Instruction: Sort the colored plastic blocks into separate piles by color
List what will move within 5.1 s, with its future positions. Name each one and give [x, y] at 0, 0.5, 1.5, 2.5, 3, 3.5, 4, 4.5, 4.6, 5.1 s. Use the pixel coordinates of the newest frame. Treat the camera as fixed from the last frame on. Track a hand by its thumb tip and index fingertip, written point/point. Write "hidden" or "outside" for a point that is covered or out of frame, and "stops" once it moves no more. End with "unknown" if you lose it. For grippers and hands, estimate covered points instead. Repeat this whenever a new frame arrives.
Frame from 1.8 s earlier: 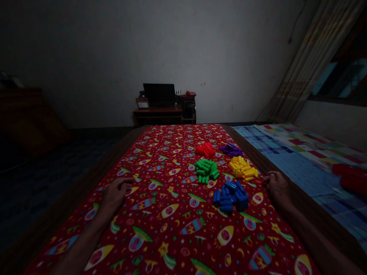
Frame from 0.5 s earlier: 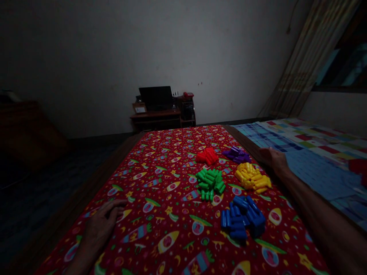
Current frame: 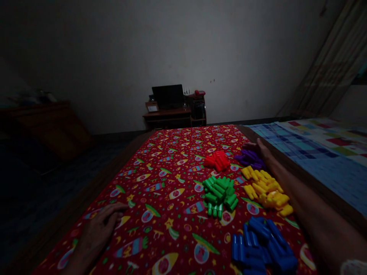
pile of colored plastic blocks: [245, 199] [220, 193] [205, 203] [167, 205] [159, 193] [154, 200] [156, 199] [159, 202] [158, 202] [160, 199]
left hand: [121, 212]/[127, 210] [122, 211]/[129, 210] outside/[287, 273] [186, 252]/[196, 230] [153, 216]/[156, 197] [175, 219]/[177, 197] [154, 226]/[164, 206] [163, 181]/[160, 169] [164, 194]/[166, 178] [141, 193]/[139, 179]
right hand: [256, 138]/[242, 143] [193, 143]/[187, 154] [226, 160]/[219, 163] [211, 191]/[205, 180] unknown

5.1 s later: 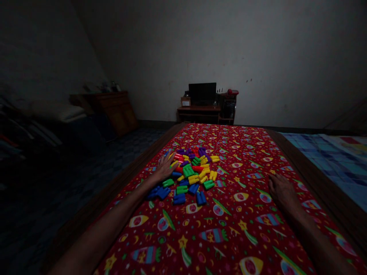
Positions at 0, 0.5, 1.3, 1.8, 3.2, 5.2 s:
pile of colored plastic blocks: [186, 175] [187, 174] [178, 172] [186, 171] [188, 162] hidden
left hand: [177, 164]/[176, 155] [214, 161]/[213, 156] [198, 181]/[203, 173] [169, 171]/[167, 161] [191, 165]/[194, 158] unknown

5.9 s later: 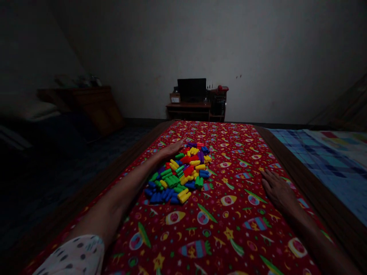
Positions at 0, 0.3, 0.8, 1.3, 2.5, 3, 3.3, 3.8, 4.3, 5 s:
pile of colored plastic blocks: [181, 173] [179, 173] [179, 173] [185, 173] [204, 183] [207, 187] [207, 188] [208, 189] [209, 184] [211, 175]
left hand: [181, 144]/[184, 141] [156, 155]/[158, 150] [153, 154]/[155, 150] [163, 175]/[172, 167] [185, 149]/[189, 143] [213, 148]/[218, 152] [220, 140]/[224, 142] [244, 151]/[245, 153] unknown
right hand: [262, 181]/[259, 173] [266, 184]/[260, 175] [271, 185]/[267, 176] [270, 185]/[266, 177] [269, 184]/[264, 174] [269, 185]/[263, 179] [269, 183]/[264, 174] [269, 182]/[265, 176] [268, 181]/[267, 173] [269, 182]/[266, 177]

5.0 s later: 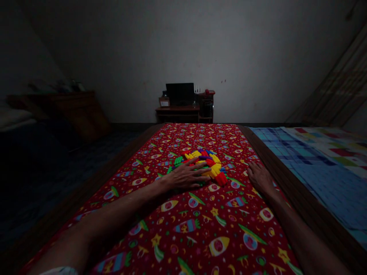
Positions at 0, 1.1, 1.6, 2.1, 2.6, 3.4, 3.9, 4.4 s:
purple plastic block: hidden hidden hidden [208, 152] [240, 147] [243, 147] stops
purple plastic block: hidden hidden hidden [189, 154] [190, 153] [196, 156] [234, 149] [238, 153]
left hand: [200, 186]/[210, 181] [185, 150]/[190, 144] [194, 159]/[200, 154] [192, 155]/[194, 155] [193, 155]/[194, 151] [199, 160]/[197, 158] [179, 151]/[182, 152] [171, 154]/[175, 156]
right hand: [248, 171]/[246, 167] [213, 157]/[212, 153] [207, 161]/[210, 165] [210, 153]/[209, 157] [240, 147]/[239, 146] [200, 159]/[196, 161] [236, 147]/[235, 153] [202, 164]/[205, 165]

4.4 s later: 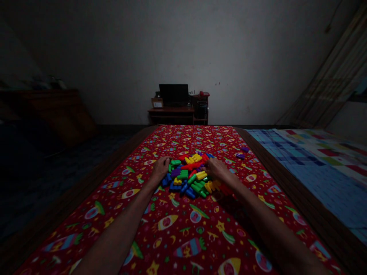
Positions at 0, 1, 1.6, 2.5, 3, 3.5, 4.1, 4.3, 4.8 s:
purple plastic block: hidden hidden hidden [228, 149] [238, 151] hidden hidden hidden hidden
right hand: [203, 170]/[205, 171] [213, 167]/[213, 165] [227, 150]/[228, 149] [231, 148]/[232, 145] [204, 162]/[209, 162] [221, 154]/[222, 158] [199, 154]/[200, 154] [202, 152]/[204, 154] [216, 144]/[215, 146]

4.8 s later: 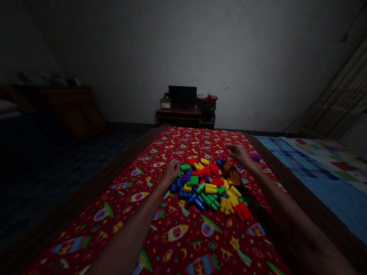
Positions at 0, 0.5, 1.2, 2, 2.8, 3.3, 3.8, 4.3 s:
purple plastic block: [185, 179] [185, 179] [185, 179] [185, 179] [186, 177] [226, 156] [212, 160] [229, 155]
left hand: [179, 164]/[184, 166] [179, 165]/[184, 166] [179, 164]/[183, 166] [179, 165]/[183, 166] [180, 164]/[183, 166] [180, 164]/[184, 166] [193, 159]/[197, 158] [198, 172]/[200, 168]
right hand: [228, 151]/[227, 153] [200, 164]/[199, 165] [226, 152]/[226, 154] [202, 160]/[199, 160] [184, 179]/[185, 174] [222, 156]/[218, 154] [210, 162]/[210, 157] [230, 152]/[228, 148]

